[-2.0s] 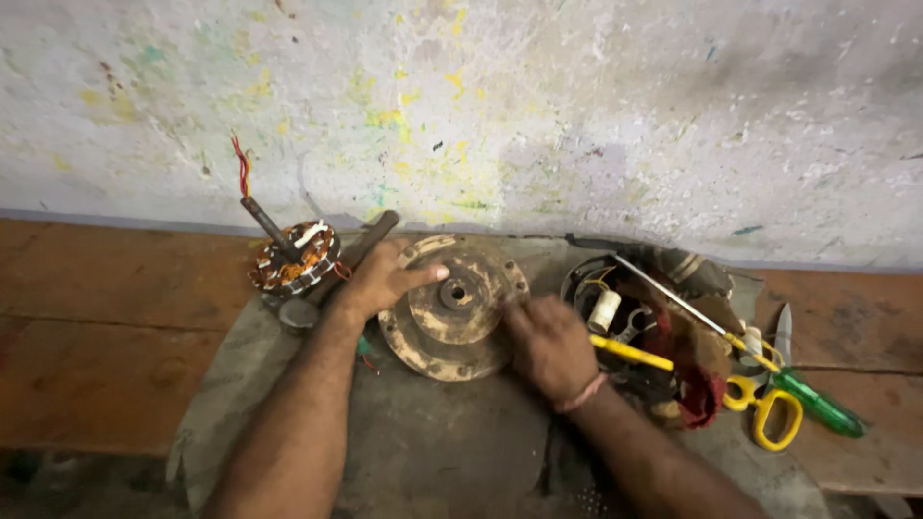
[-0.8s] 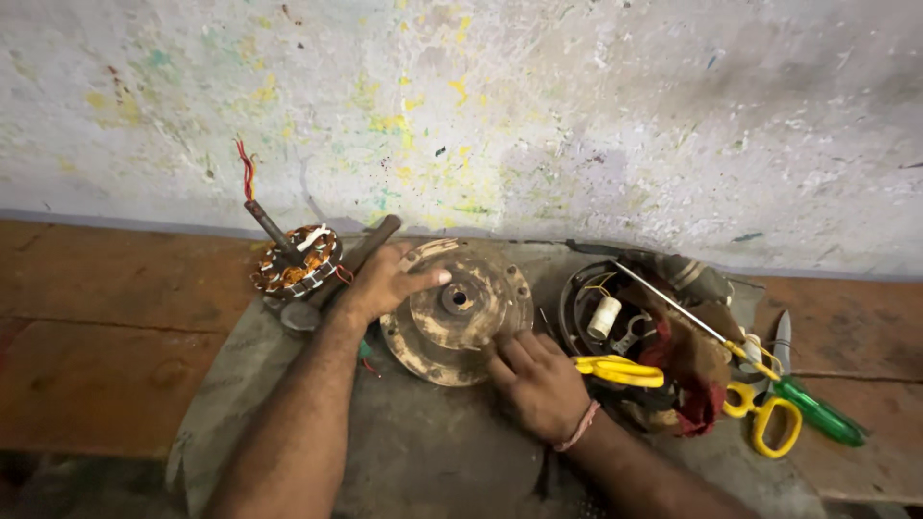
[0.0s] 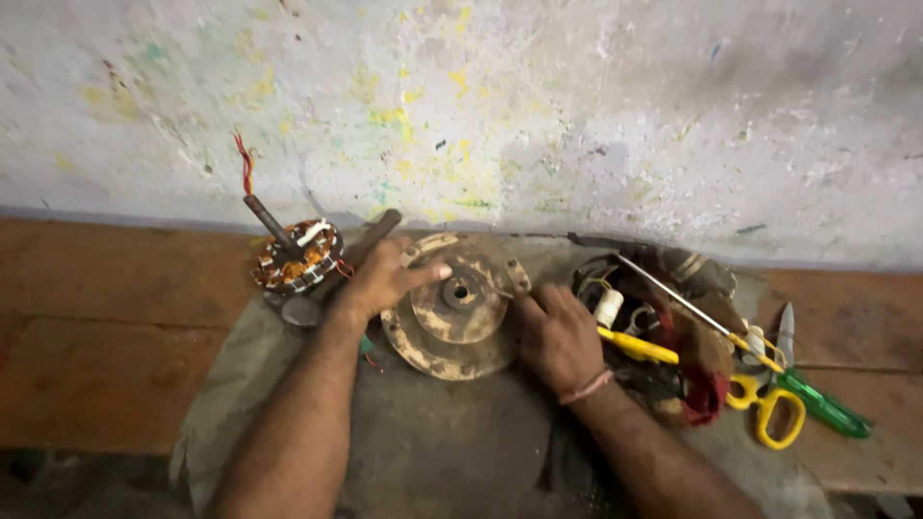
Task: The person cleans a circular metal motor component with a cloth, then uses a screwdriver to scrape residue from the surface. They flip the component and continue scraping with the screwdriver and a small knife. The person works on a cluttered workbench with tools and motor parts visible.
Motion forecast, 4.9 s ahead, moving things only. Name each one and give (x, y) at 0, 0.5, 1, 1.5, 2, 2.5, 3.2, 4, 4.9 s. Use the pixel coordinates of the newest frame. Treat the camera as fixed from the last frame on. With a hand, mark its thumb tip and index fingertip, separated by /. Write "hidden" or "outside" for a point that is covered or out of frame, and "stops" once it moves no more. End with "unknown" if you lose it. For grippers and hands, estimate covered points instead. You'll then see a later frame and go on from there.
yellow-handled scissors: (613, 337) (599, 364) (610, 347) (596, 353) (612, 341) (601, 350) (610, 346) (611, 350) (653, 295)
left hand: (448, 272)/(431, 249) (448, 273)/(434, 251) (446, 273)/(435, 252) (445, 275)/(434, 250) (446, 271)/(430, 247) (446, 273)/(438, 249) (446, 274)/(440, 248) (449, 273)/(423, 240) (436, 276)/(454, 226)
right hand: (524, 336)/(513, 315) (513, 347)/(500, 322) (517, 347)/(509, 329) (508, 358)/(498, 331) (518, 338)/(507, 320) (517, 348)/(503, 319) (522, 339)/(510, 319) (519, 345)/(510, 322) (530, 252)/(550, 200)

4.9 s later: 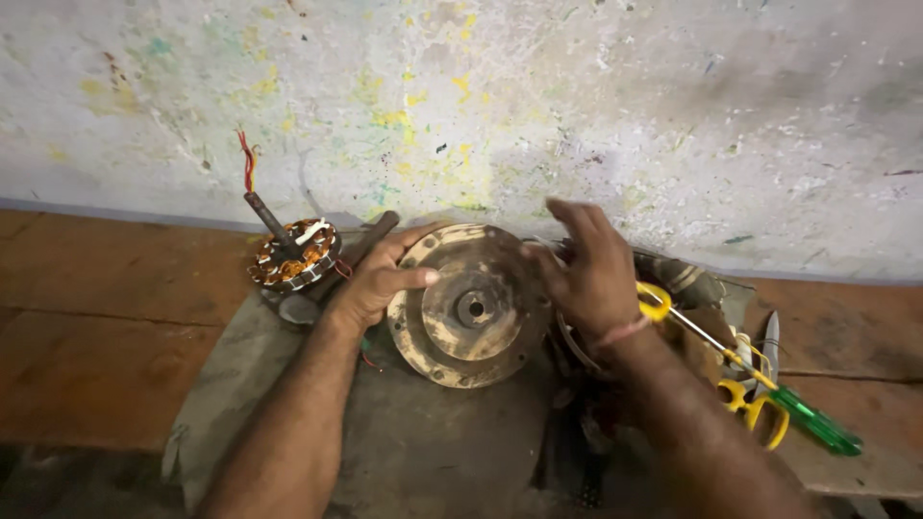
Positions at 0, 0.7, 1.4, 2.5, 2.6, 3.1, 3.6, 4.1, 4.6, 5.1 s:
round metal motor cover: (469, 306) (470, 292) (450, 297) (455, 302) (456, 304) (450, 296) (456, 306) (452, 302) (453, 306) (450, 298)
yellow-handled scissors: (646, 298) (612, 335) (670, 311) (600, 348) (601, 346) (599, 332) (604, 348) (602, 334) (592, 352) (594, 326)
left hand: (435, 279)/(452, 231) (438, 255)/(435, 239) (451, 262)/(421, 231) stops
right hand: (527, 256)/(548, 206) (528, 248)/(541, 255) (565, 292)/(552, 276) (520, 330)/(507, 315) (518, 329)/(508, 312) (514, 330)/(507, 308) (513, 323)/(504, 306) (521, 328)/(514, 316) (509, 337)/(501, 322) (503, 334)/(497, 295)

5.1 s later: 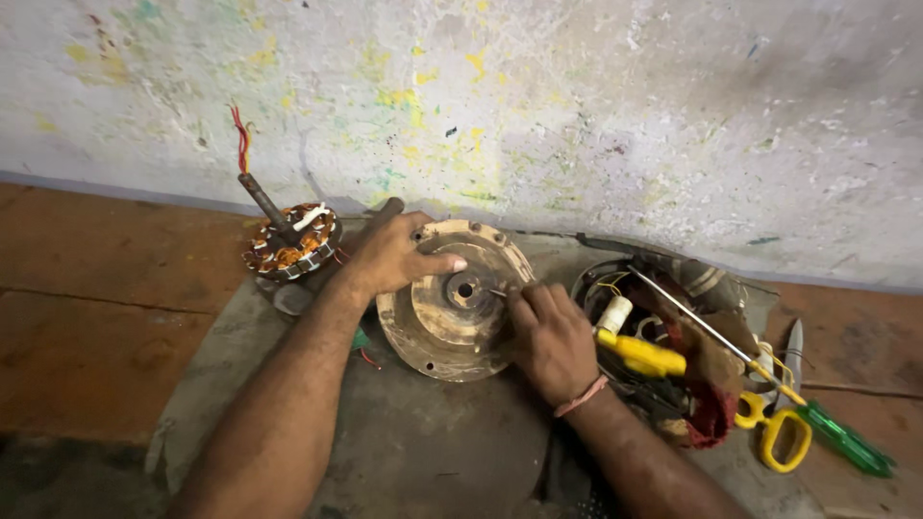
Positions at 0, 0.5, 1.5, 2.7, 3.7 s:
yellow-handled scissors: (613, 343) (610, 358) (618, 358) (609, 364) (616, 358)
right hand: (513, 345)/(508, 302) (511, 350)/(503, 325) (513, 350)/(513, 317) (508, 345)/(503, 323) (516, 344)/(512, 317)

